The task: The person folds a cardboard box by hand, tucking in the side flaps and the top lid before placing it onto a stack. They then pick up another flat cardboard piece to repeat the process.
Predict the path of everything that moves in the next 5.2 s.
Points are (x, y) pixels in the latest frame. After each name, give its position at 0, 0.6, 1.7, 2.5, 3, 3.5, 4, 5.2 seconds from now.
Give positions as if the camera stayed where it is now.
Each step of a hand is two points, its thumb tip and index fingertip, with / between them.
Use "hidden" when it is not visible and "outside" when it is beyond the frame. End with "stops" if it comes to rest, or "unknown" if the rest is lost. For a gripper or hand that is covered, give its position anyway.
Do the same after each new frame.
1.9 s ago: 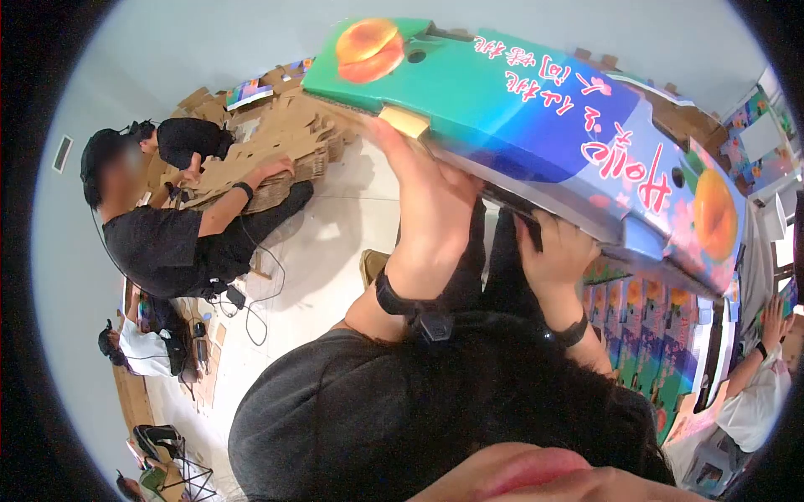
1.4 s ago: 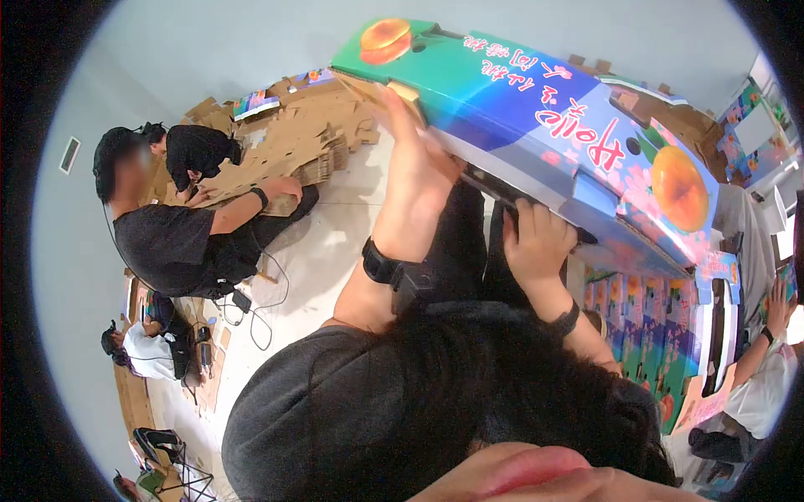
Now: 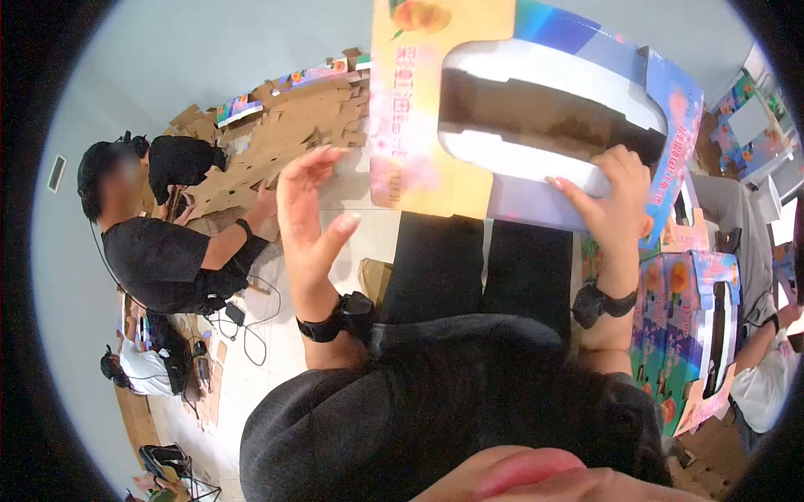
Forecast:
colorful peach-print cardboard box: (534, 119) (518, 153) (513, 162) (520, 148) (523, 151) (523, 153) (521, 153) (510, 167)
left hand: (352, 211)/(325, 151) (403, 207)/(382, 169) (407, 186)/(417, 165) (430, 214)/(419, 172) (427, 223)/(412, 180) (430, 227)/(415, 183) (435, 232)/(415, 185) (384, 138)/(408, 141)
right hand: (555, 181)/(592, 173) (560, 175)/(580, 176) (452, 153)/(459, 134) (451, 159)/(466, 120) (445, 156)/(469, 134) (446, 146)/(450, 145) (448, 137)/(455, 143) (495, 144)/(499, 128)

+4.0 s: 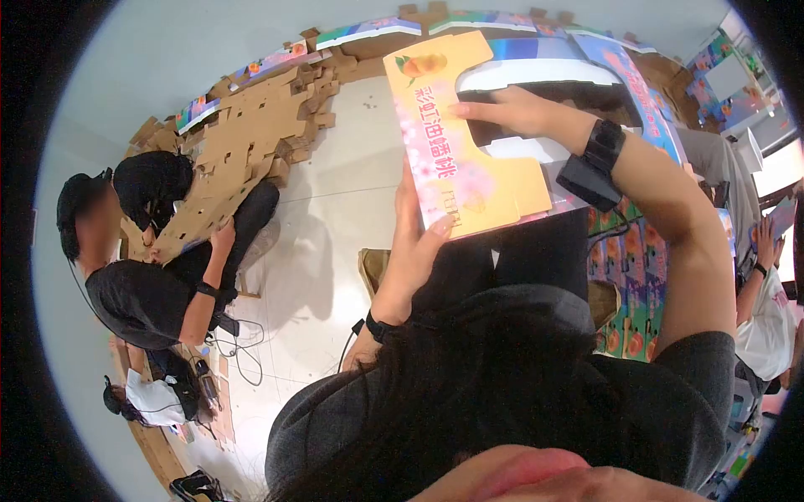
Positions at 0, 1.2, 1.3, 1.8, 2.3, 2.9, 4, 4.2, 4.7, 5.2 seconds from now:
colorful peach-print cardboard box: (530, 123) (540, 142) (546, 131) (574, 76) (573, 92) (613, 153) (549, 141) (560, 133) (569, 107) (569, 100)
left hand: (447, 217)/(413, 166) (374, 118)/(399, 118) (366, 118)/(391, 117) (402, 201)/(384, 141) (411, 277)/(372, 153) (401, 291)/(377, 179) (372, 182)/(380, 161) (371, 177)/(373, 159) (341, 159)/(367, 149) (344, 157)/(372, 144)
right hand: (450, 111)/(451, 115) (503, 115)/(498, 96) (543, 129)/(548, 106) (601, 75)/(590, 35) (575, 65)/(533, 19) (613, 168)/(587, 21) (612, 226)/(619, 145) (619, 233)/(629, 146) (601, 217)/(612, 123) (590, 220)/(593, 142)

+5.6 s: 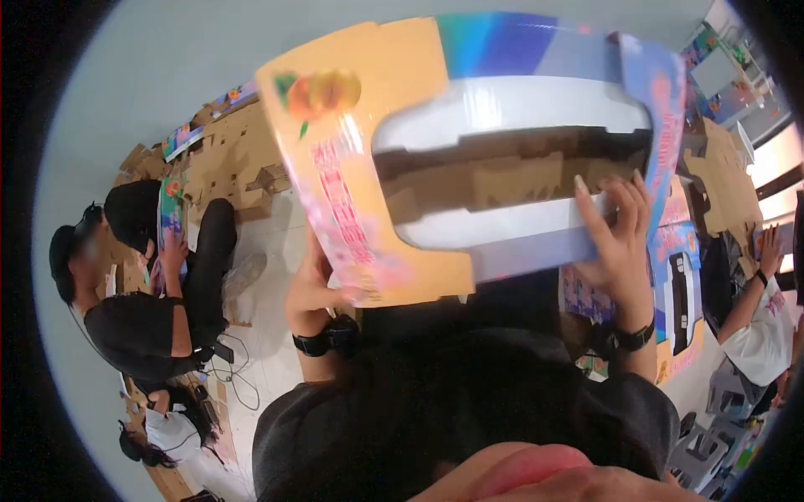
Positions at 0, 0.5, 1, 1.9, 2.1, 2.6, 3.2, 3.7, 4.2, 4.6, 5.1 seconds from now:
colorful peach-print cardboard box: (484, 163) (476, 158) (555, 191) (686, 147) (675, 141) (657, 154) (652, 148) stops
left hand: (360, 296)/(332, 208) (403, 316)/(357, 214) (426, 272)/(412, 256) (386, 224)/(365, 180) (374, 216)/(359, 178) (378, 213)/(381, 194) (414, 268)/(367, 212) (373, 293)/(346, 246) (268, 271)/(275, 223) (313, 333)/(271, 253) (301, 247)/(294, 243)
right hand: (581, 241)/(573, 187) (582, 262)/(607, 161) (683, 257)/(654, 217) (672, 175)/(698, 136) (656, 162)/(677, 123) (614, 144)/(632, 116) (566, 201)/(568, 179) (492, 220)/(500, 189) (333, 348)/(307, 295) (343, 337)/(294, 271) (559, 177)/(557, 174)

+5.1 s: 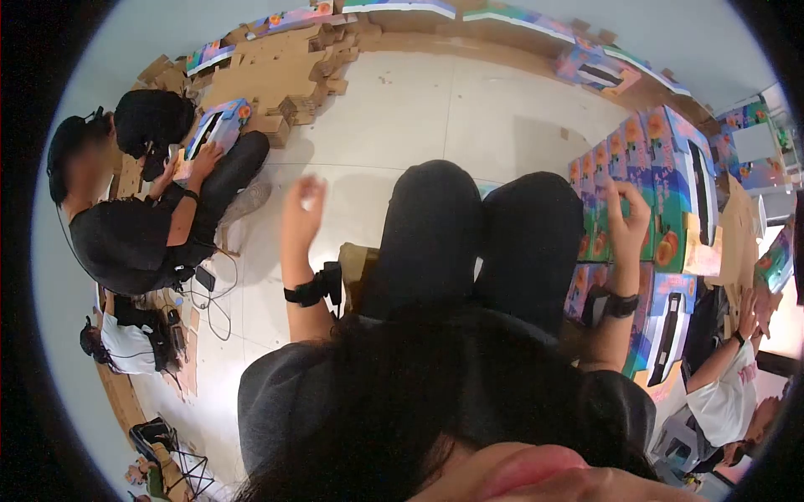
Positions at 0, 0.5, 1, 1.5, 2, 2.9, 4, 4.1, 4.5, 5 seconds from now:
colorful peach-print cardboard box: (214, 138) (214, 138) (214, 138) (214, 138) (214, 138) (353, 221) (339, 64) (359, 27) (521, 64) (512, 77)
left hand: (322, 184)/(313, 179) (349, 201)/(339, 202) (451, 236)/(458, 185) (355, 178)/(351, 157) (336, 227)/(326, 218) (375, 255)/(347, 233) (313, 119)/(299, 104) (324, 87)/(310, 67) (496, 145)/(506, 127) (510, 183)/(514, 164)
right hand: (606, 189)/(605, 184) (597, 213)/(597, 202) (624, 186)/(630, 168) (606, 216)/(610, 200) (574, 266)/(570, 255) (605, 271)/(601, 263) (588, 236)/(594, 234) (614, 237)/(618, 239) (631, 279)/(650, 276) (578, 200)/(596, 189)

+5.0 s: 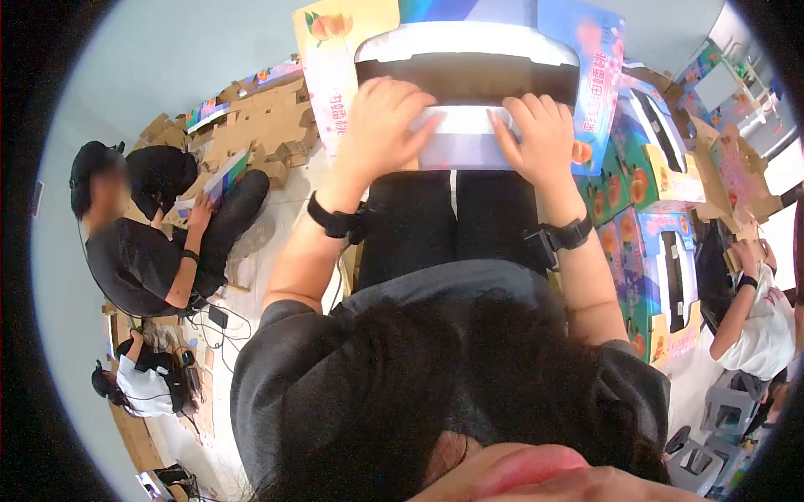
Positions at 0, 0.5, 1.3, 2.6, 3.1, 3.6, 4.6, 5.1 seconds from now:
colorful peach-print cardboard box: (462, 82) (468, 89) (459, 107) (468, 113) (464, 116) (467, 124) (477, 109) (471, 107)
left hand: (434, 114)/(431, 99) (456, 149)/(447, 145) (337, 151)/(384, 107) (313, 151)/(373, 83) (311, 158)/(363, 93) (311, 176)/(365, 101) (317, 174)/(368, 92) (320, 167)/(368, 89)
right hand: (496, 118)/(507, 107) (489, 152)/(505, 148) (494, 167)/(508, 167) (474, 189)/(494, 169) (480, 188)/(494, 168) (486, 190)/(495, 170) (530, 185)/(534, 170) (590, 157)/(550, 147)

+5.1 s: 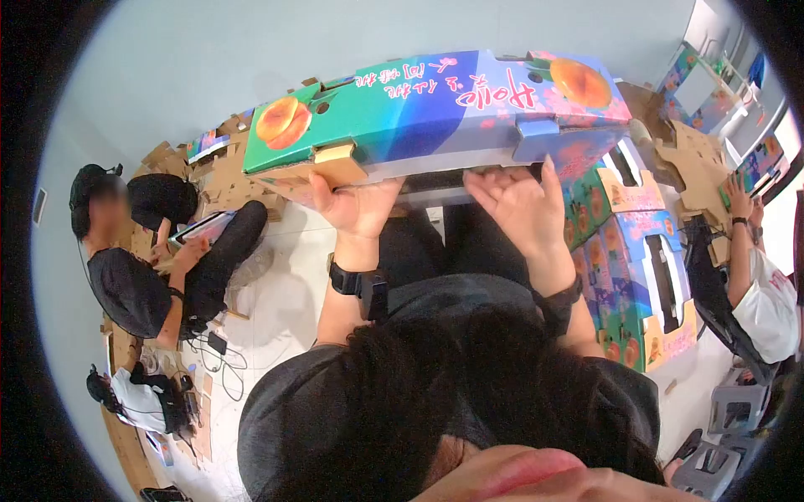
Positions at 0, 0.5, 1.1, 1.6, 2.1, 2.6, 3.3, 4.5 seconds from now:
colorful peach-print cardboard box: (440, 129) (425, 137) (417, 133) (406, 132) (392, 135) (396, 138) (399, 138) (404, 137)
left hand: (309, 180)/(350, 118) (315, 196)/(358, 134) (316, 194)/(360, 135) (306, 180)/(346, 131) (294, 194)/(332, 134) (286, 186)/(326, 130) (281, 178)/(328, 128) (371, 263)/(382, 211)
right hand: (545, 160)/(507, 155) (580, 132)/(533, 90) (577, 138)/(540, 98) (565, 148)/(522, 109) (576, 150)/(527, 107) (567, 154)/(512, 105) (551, 149)/(489, 107) (523, 142)/(461, 102)

